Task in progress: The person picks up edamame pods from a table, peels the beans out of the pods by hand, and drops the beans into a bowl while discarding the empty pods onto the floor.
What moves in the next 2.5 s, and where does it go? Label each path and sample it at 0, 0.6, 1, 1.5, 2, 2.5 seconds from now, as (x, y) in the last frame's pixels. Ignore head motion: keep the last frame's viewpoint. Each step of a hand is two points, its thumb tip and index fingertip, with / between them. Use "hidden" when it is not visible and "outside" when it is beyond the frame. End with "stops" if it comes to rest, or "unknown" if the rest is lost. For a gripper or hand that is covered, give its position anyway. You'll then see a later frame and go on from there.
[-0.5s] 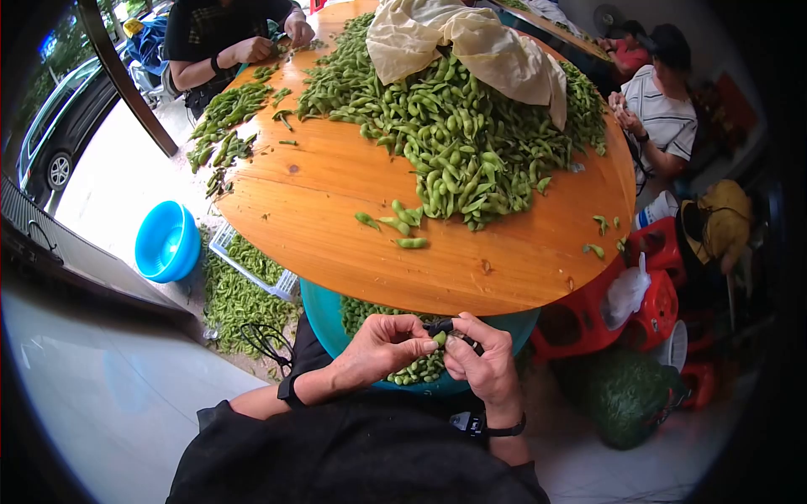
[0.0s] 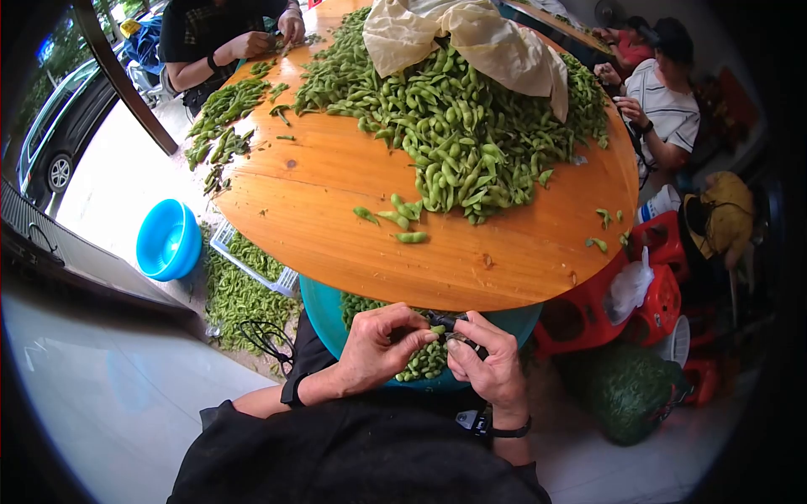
green edamame pod: (436, 331) (445, 332) (442, 332) (553, 350) hidden hidden
plump green edamame pod: (411, 237) (411, 237) (411, 237) (411, 237) (452, 275) (453, 309)
small black peeling tool: (454, 328) (455, 331) (456, 328) (575, 351) (488, 302) (465, 310)
left hand: (433, 333)/(425, 333) (441, 331)/(427, 340) (433, 333)/(429, 345) (416, 301)/(422, 293) (441, 279)/(435, 273) (442, 318)/(434, 310)
right hand: (451, 343)/(443, 333) (449, 342)/(453, 325) (445, 344)/(445, 332) (573, 353)/(576, 337) (484, 316)/(479, 300) (458, 319)/(449, 309)

